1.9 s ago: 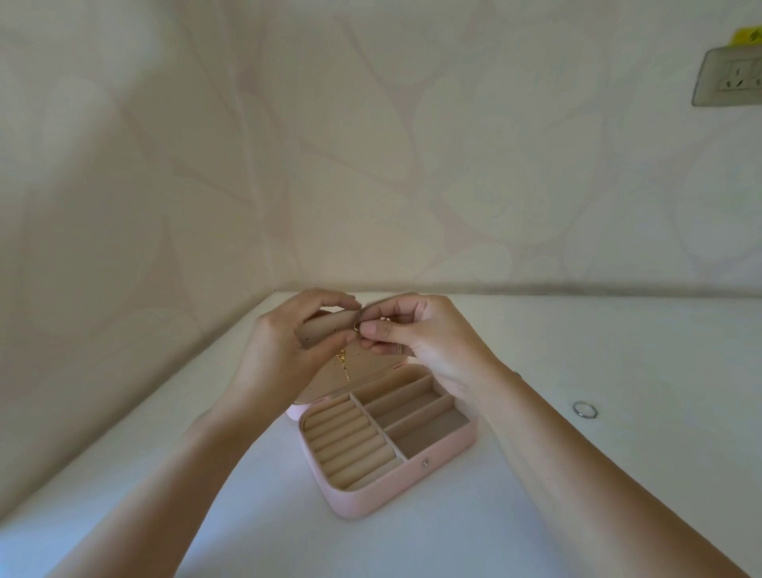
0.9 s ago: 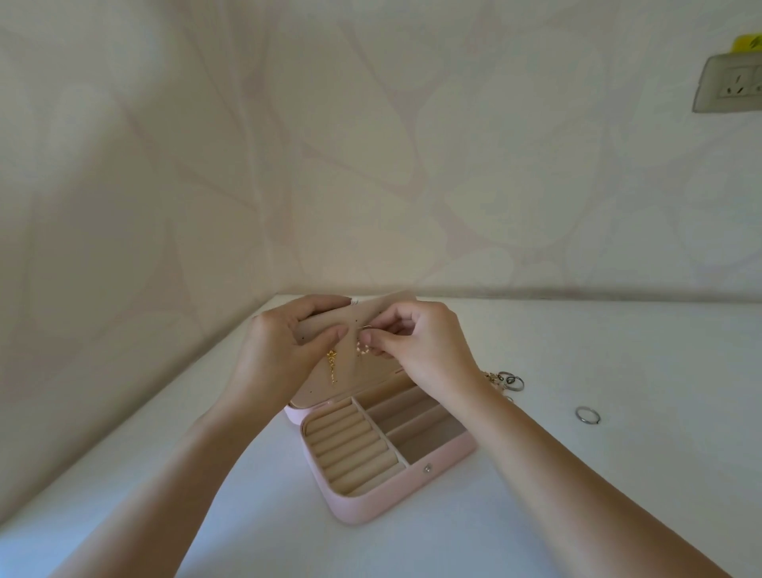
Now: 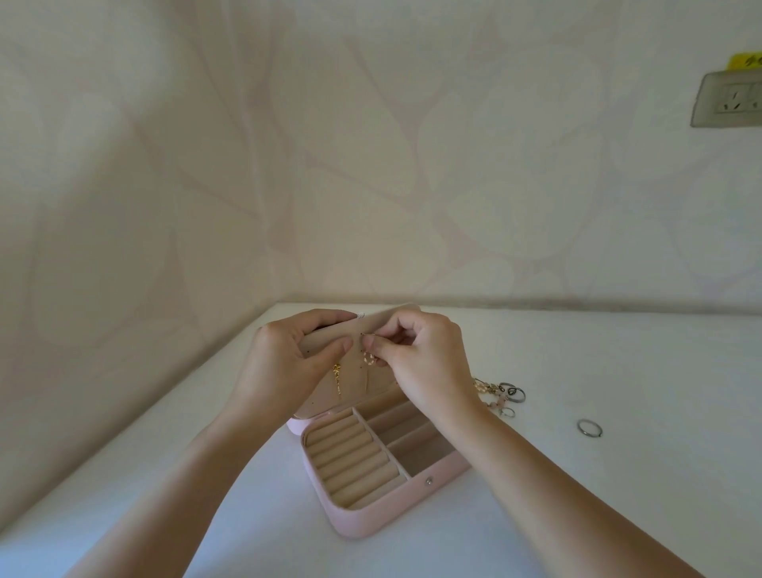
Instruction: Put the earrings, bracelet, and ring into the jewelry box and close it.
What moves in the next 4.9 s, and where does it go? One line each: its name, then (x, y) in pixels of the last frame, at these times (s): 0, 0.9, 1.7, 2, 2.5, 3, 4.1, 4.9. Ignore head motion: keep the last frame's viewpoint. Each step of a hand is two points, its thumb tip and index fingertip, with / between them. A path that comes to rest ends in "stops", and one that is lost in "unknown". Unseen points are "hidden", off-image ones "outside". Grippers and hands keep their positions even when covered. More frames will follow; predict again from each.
pink jewelry box: (382, 442) (380, 426) (378, 426) (379, 426) (380, 426) (380, 426) (381, 426) (387, 430)
pearl hoop tassel earring: hidden hidden (485, 389) (489, 368) (436, 318) (399, 349) (388, 343) (406, 346)
left hand: (351, 338)/(358, 319) (374, 330)/(368, 331) (368, 324)/(341, 343) (364, 325)/(362, 319) (363, 321)/(363, 307) (364, 324)/(365, 314) (366, 321)/(365, 314) (376, 326)/(376, 322)
right hand: (363, 340)/(377, 350) (405, 322)/(412, 320) (481, 397)/(478, 383) (478, 367)/(471, 362) (436, 309)/(425, 303) (391, 339)/(388, 331) (389, 325)/(394, 329) (393, 330)/(417, 311)

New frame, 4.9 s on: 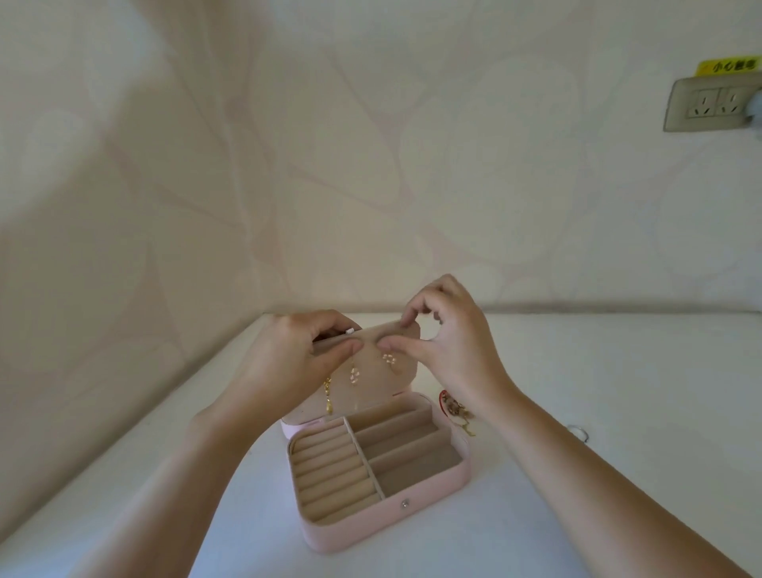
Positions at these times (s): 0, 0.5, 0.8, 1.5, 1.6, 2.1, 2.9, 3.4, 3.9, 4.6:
pink jewelry box: (373, 446) (383, 448) (382, 435) (379, 438) (379, 437) (378, 421) stops
pearl hoop tassel earring: (389, 360) (375, 345) stops
pink bead bracelet: (472, 404) (472, 404) (472, 404) (472, 404) (472, 404) (474, 399) (460, 346) (381, 393) (389, 403) (402, 404)
red cord charm bracelet: (451, 405) (451, 405) (451, 405) (451, 405) (451, 405) (451, 405) (451, 405) (451, 405) (451, 405) (485, 405)
left hand: (359, 340)/(359, 335) (374, 344)/(380, 345) (375, 362)/(375, 352) (324, 377)/(332, 360) (325, 389)/(334, 368) (323, 373)/(330, 353) (325, 372)/(335, 358) stops
right hand: (376, 343)/(400, 323) (380, 354)/(391, 353) (384, 351)/(394, 361) (492, 380)/(493, 375) (474, 383)/(471, 370) (462, 377)/(462, 384) (457, 313)/(451, 309) (368, 371)/(359, 372) (407, 392)/(395, 382) (473, 399)/(479, 397)

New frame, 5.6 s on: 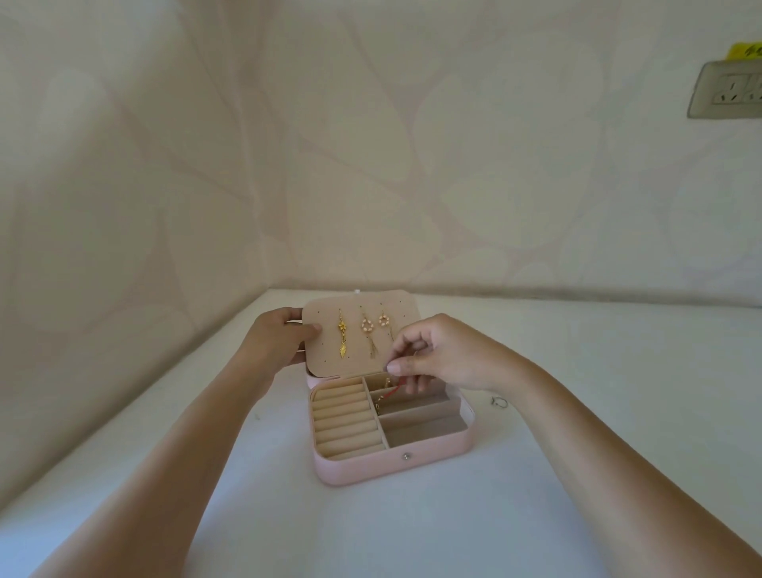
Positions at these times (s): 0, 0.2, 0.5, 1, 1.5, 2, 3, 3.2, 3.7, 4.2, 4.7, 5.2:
red cord charm bracelet: (393, 390) (411, 404) stops
silver bead bracelet: (453, 367) (453, 367) (451, 364) (463, 360) (435, 346) (404, 424) (419, 435) stops
silver ring: (500, 377) (500, 377) (500, 377) (500, 377) (500, 377) (498, 378) (496, 381) (498, 374) (383, 348) (325, 388) (324, 396) (326, 398)
left hand: (316, 329)/(317, 319) (315, 332)/(317, 320) (313, 335)/(315, 319) (314, 335)/(317, 320) (315, 334)/(318, 320) (314, 336)/(316, 321) (322, 372)/(318, 368) (326, 388)/(321, 368) (327, 399)/(328, 370) (319, 400)/(332, 374) stops
right hand: (390, 369)/(389, 371) (446, 359)/(444, 359) (447, 373)/(444, 363) (463, 339)/(459, 345) (438, 320)/(424, 313) (406, 408)/(397, 399) (495, 387)/(504, 380) (514, 370)/(508, 372) (385, 350)/(379, 343) (330, 385)/(317, 380) (331, 385)/(316, 387) (335, 388)/(321, 387)

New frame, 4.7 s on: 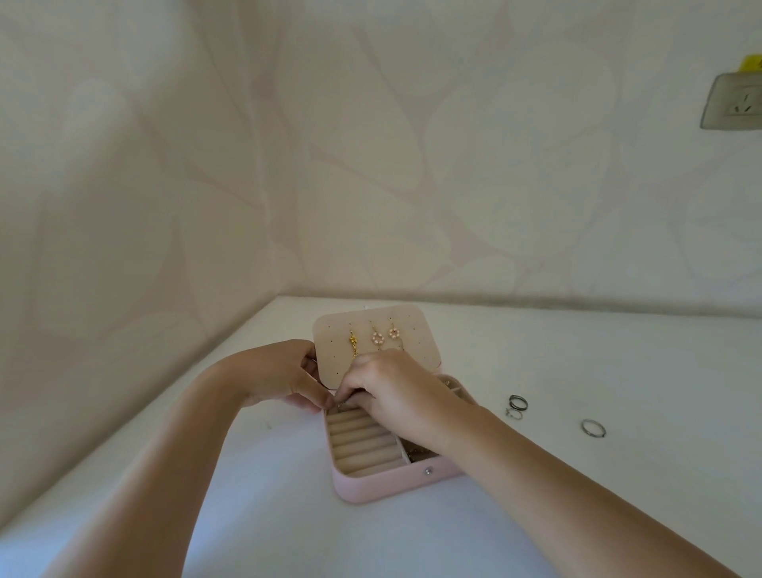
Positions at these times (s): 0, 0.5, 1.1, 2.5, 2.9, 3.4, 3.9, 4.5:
dark ring: (518, 403) (518, 403) (518, 403) (518, 403) (467, 386) (393, 382) (362, 410) (367, 413)
left hand: (334, 413)/(349, 384) (334, 410)/(349, 384) (344, 403)/(349, 379) (353, 404)/(352, 379) stops
right hand: (344, 395)/(329, 396) (349, 398)/(334, 396) (418, 347)/(394, 342) (487, 383)/(476, 364) (471, 394)/(460, 390) (392, 390)/(392, 380) (356, 413)/(358, 406) (366, 416)/(358, 407)

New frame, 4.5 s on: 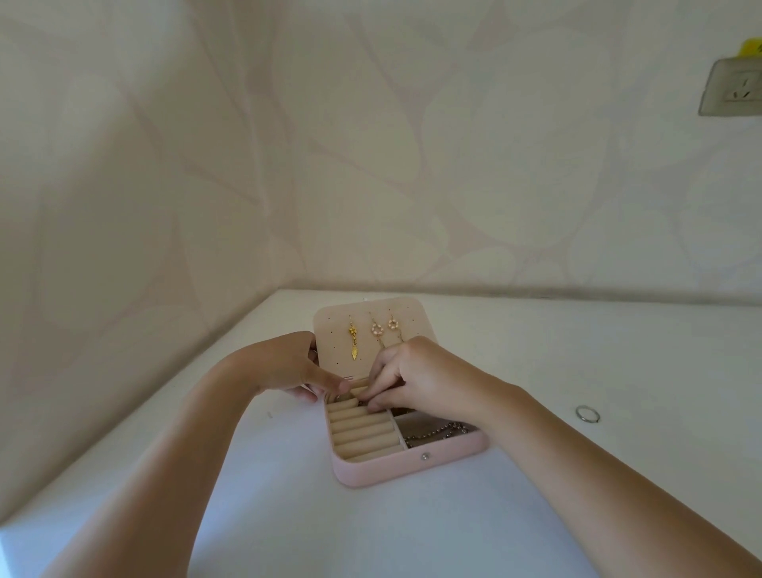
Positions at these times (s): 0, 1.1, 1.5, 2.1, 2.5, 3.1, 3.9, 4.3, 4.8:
thin silver ring: hidden (472, 357) (343, 399) (342, 415) (349, 416) stops
right hand: (364, 404)/(356, 396) (472, 361)/(472, 351) (347, 402)/(341, 395) (342, 415)/(334, 410) (350, 416)/(340, 410) (376, 392)/(365, 383) (532, 378)/(535, 368) (584, 420)/(578, 404) (569, 424)/(570, 394)

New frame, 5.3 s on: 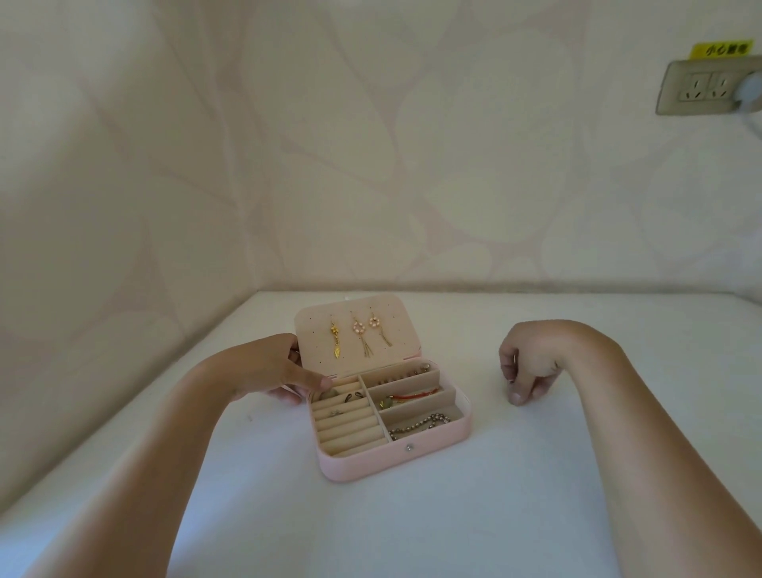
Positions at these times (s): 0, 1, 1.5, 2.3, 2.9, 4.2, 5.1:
pink jewelry box: (381, 392) (381, 393) (384, 394) (384, 394) (387, 408) (394, 422) (395, 422)
large silver ring: (514, 399) (348, 408) (357, 412) (357, 417) hidden hidden hidden
left hand: (330, 390)/(333, 369) (334, 388)/(334, 372) (333, 387)/(334, 371) (328, 355)/(319, 363) (358, 341)/(358, 367) (431, 451)/(406, 345) (428, 473)/(409, 348)
right hand: (521, 405)/(512, 388) (348, 406)/(350, 408) (355, 414)/(352, 408) (352, 418)/(350, 411) (457, 284)/(453, 300) (444, 370)/(416, 349) (435, 369)/(411, 351)

